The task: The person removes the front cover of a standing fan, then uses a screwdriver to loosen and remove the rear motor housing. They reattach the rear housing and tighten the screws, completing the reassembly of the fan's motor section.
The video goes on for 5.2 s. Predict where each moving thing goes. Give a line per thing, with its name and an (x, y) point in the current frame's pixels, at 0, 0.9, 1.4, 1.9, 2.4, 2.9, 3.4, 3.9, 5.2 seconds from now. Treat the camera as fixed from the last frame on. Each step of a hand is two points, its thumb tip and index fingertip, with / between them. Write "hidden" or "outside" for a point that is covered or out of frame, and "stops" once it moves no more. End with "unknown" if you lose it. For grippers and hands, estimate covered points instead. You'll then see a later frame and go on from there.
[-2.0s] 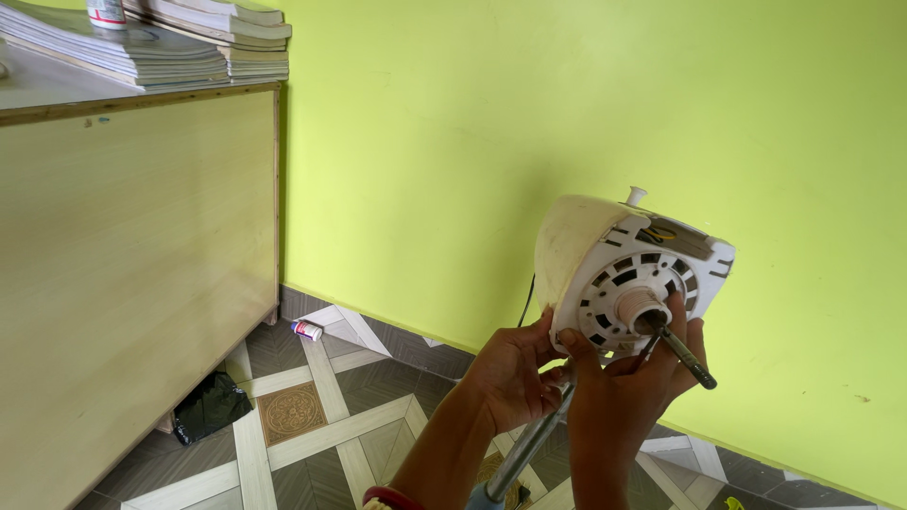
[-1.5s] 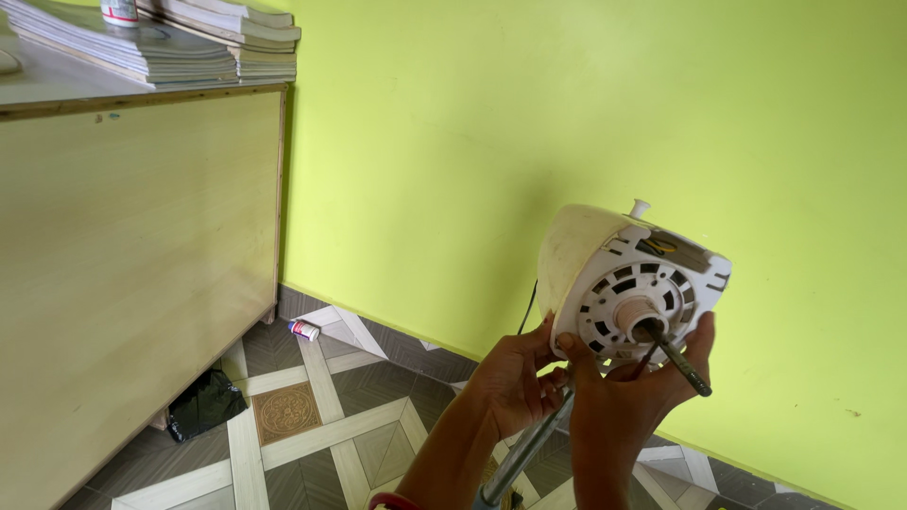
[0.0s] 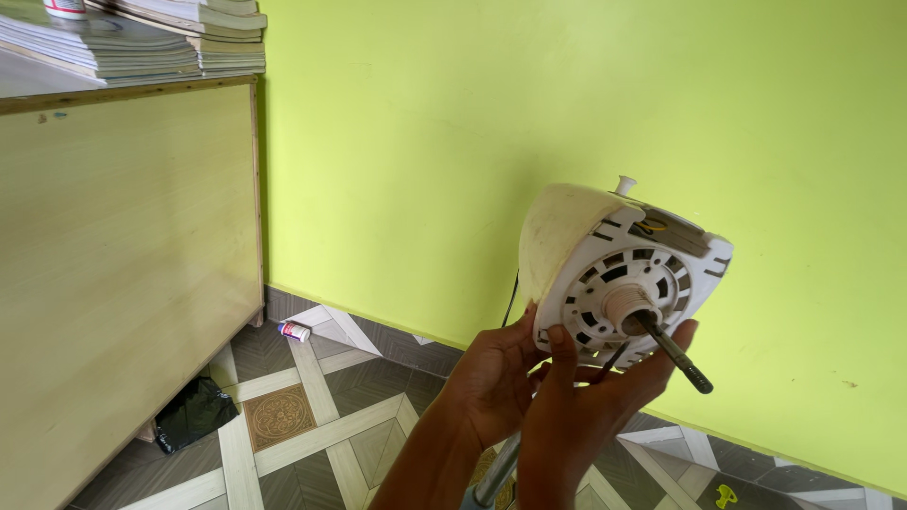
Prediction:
white slotted motor front cover: (631, 290) (642, 296) (643, 297) (644, 297) (635, 297) (609, 311) (618, 304) (617, 312) (620, 317)
standing fan with cream motor housing: (588, 255) (590, 257) (591, 255) (593, 256) (590, 255) (574, 256) (573, 255) (561, 253) (581, 246)
green-handled screwdriver: (611, 363) (579, 402) (579, 406) (570, 401) (574, 401) (636, 233) (651, 187) (683, 191) (760, 224)
left hand: (529, 301)/(566, 327) (532, 315)/(560, 328) (535, 307)/(556, 336) (540, 312)/(560, 332) (534, 305)/(561, 321) (533, 321)/(554, 323) (535, 308)/(554, 335) (516, 312)/(529, 337) (567, 304)/(522, 266)
right hand: (557, 336)/(687, 325) (569, 353)/(564, 335) (555, 362)/(567, 326) (561, 361)/(566, 320) (546, 361)/(559, 327) (592, 245)/(600, 223) (615, 225)/(621, 226) (662, 228)/(640, 212) (689, 223)/(680, 219)

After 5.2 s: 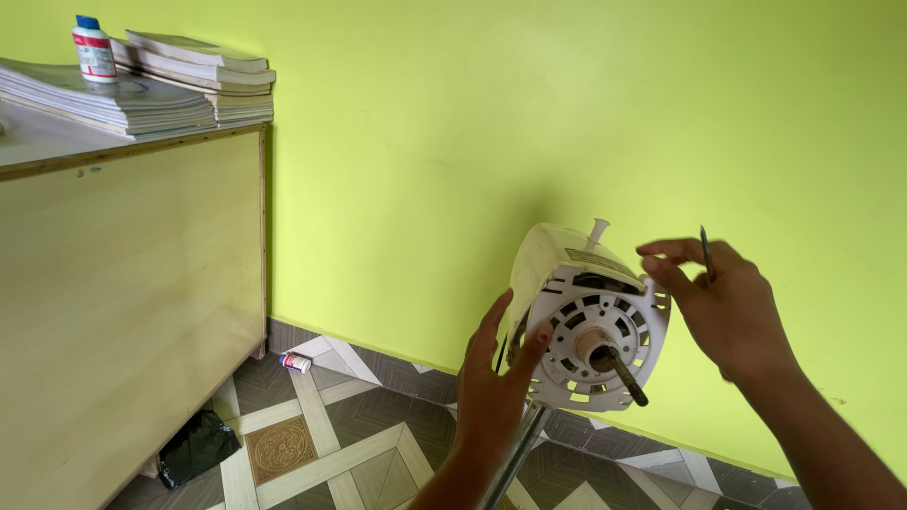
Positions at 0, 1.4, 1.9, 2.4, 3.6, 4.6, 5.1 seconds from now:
white slotted motor front cover: (595, 340) (613, 347) (613, 347) (610, 344) (601, 330) (598, 343) (595, 344)
standing fan with cream motor housing: (558, 278) (608, 279) (608, 279) (605, 276) (585, 269) (560, 276) (561, 271)
green-handled screwdriver: (707, 258) (752, 306) (674, 244) (725, 264) (698, 272) (567, 237) (568, 232)
left hand: (545, 330)/(509, 296) (590, 262)/(567, 225) (619, 196)/(616, 215) (555, 287)/(548, 268) (561, 286)/(515, 287) (565, 292)/(516, 291) (577, 300)/(517, 290)
right hand: (648, 258)/(643, 253) (699, 323)/(713, 276) (681, 275)/(694, 251) (694, 295)/(684, 295) (671, 303)/(666, 300) (582, 265)/(586, 247) (580, 264)/(581, 248)

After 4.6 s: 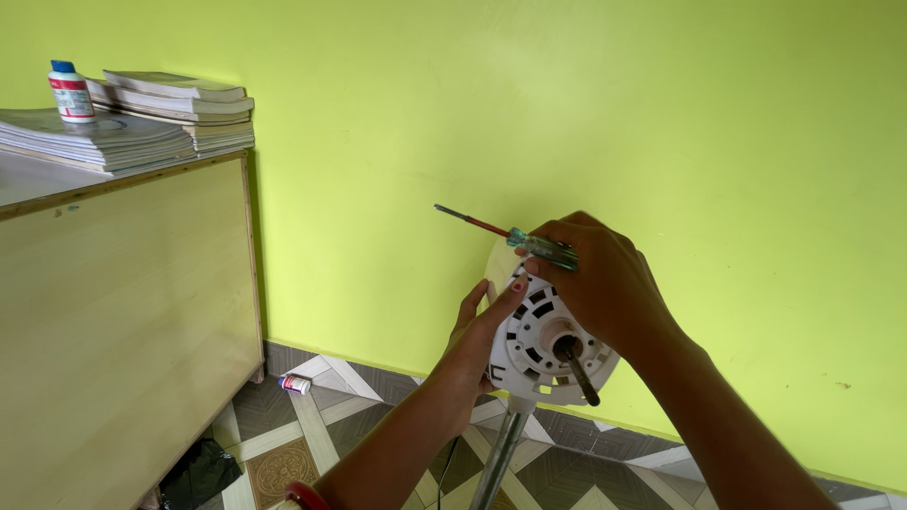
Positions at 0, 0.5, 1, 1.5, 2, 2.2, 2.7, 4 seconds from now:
green-handled screwdriver: (516, 237) (516, 232) (527, 271) (654, 225) (619, 241) (554, 242) (559, 282) (531, 250)
right hand: (531, 262)/(535, 245) (529, 262)/(530, 246) (566, 276)/(531, 258) (616, 230)/(631, 251) (569, 265)/(598, 243) (581, 280)/(572, 258) (602, 317)/(590, 300) (554, 238)/(546, 238)

